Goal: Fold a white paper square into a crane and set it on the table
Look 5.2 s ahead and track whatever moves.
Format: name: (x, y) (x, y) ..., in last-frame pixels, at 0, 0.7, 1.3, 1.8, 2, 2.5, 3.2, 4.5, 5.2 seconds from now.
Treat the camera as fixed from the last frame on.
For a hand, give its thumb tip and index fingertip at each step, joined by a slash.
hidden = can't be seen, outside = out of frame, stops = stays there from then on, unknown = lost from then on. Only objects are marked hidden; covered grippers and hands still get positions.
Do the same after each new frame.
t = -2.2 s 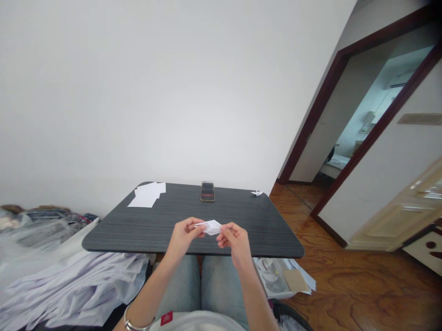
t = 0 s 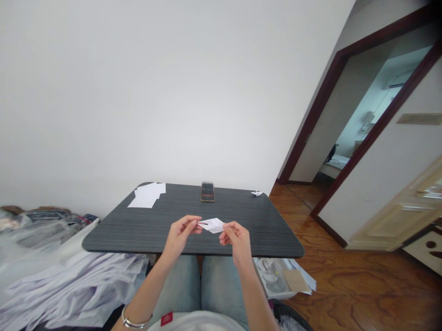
partly folded white origami paper: (214, 225) (214, 226) (210, 228) (210, 227) (211, 223) (209, 223) (209, 222) (206, 220) (205, 219)
left hand: (199, 222)/(201, 219) (200, 227)/(200, 223) (205, 228)/(207, 224) (207, 227)/(208, 226) (204, 228)/(203, 217) (208, 232)/(211, 227) (209, 229)/(209, 231) (208, 226)/(208, 230) (208, 225)/(207, 228)
right hand: (224, 224)/(223, 230) (225, 224)/(224, 230) (219, 227)/(218, 230) (217, 229)/(217, 228) (219, 228)/(220, 228) (216, 232)/(216, 232) (216, 233)/(220, 235) (216, 229)/(217, 230) (217, 226)/(214, 230)

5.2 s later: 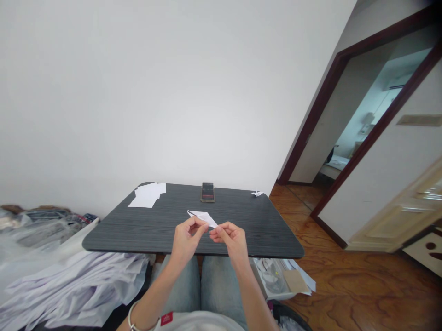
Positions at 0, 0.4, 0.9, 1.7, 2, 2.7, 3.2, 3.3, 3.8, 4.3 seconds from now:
left hand: (208, 225)/(208, 228) (209, 225)/(208, 228) (208, 224)/(207, 228) (209, 225)/(207, 228) (209, 225)/(208, 228) (207, 225)/(207, 228) (208, 224)/(207, 228) (208, 224)/(207, 228) (208, 224)/(206, 225) (202, 219)/(205, 217)

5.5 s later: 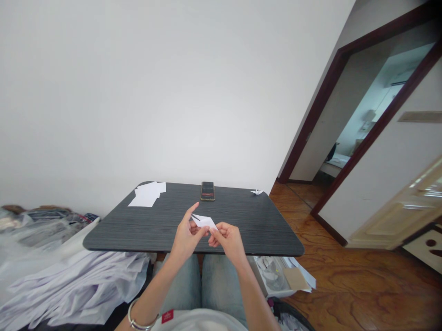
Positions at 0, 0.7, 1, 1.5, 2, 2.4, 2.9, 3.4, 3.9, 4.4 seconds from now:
partly folded white origami paper: (207, 222) (207, 224) (206, 222) (208, 231) (208, 229) (208, 230) (209, 233) stops
left hand: (210, 228)/(197, 204) (202, 221)/(193, 201) (201, 220)/(192, 202) (209, 228)/(208, 220) (210, 230)/(211, 228) (209, 229)/(211, 226) (211, 233)/(214, 230) (210, 233)/(213, 233) (209, 232)/(210, 234) (210, 233)/(210, 236)
right hand: (211, 228)/(210, 234) (212, 235)/(207, 234) (213, 234)/(209, 225) (215, 229)/(215, 232) (215, 230)/(216, 230) (216, 230)/(218, 232) (213, 232)/(214, 230) (214, 233)/(216, 233) (220, 228)/(218, 229) (218, 228)/(216, 232)

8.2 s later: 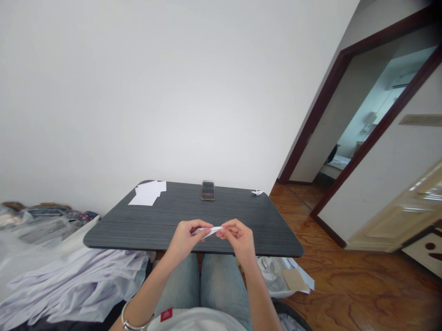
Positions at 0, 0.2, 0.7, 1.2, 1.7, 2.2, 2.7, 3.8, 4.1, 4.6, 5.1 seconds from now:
right hand: (221, 229)/(223, 228) (221, 228)/(223, 228) (220, 228)/(221, 229) (218, 229)/(218, 230) (218, 228)/(217, 232) (216, 229)/(215, 232) (218, 227)/(216, 230) (213, 228)/(213, 234) stops

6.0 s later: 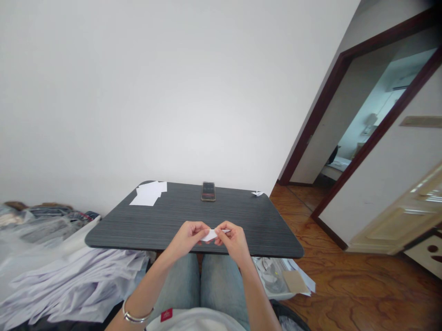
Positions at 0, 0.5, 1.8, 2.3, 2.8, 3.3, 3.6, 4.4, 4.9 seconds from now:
left hand: (212, 231)/(213, 238) (209, 229)/(215, 235) (208, 229)/(207, 234) (211, 229)/(210, 232) (209, 226)/(207, 230) (211, 233)/(210, 222) (211, 234)/(210, 221) (206, 221)/(205, 213) (206, 221)/(206, 214)

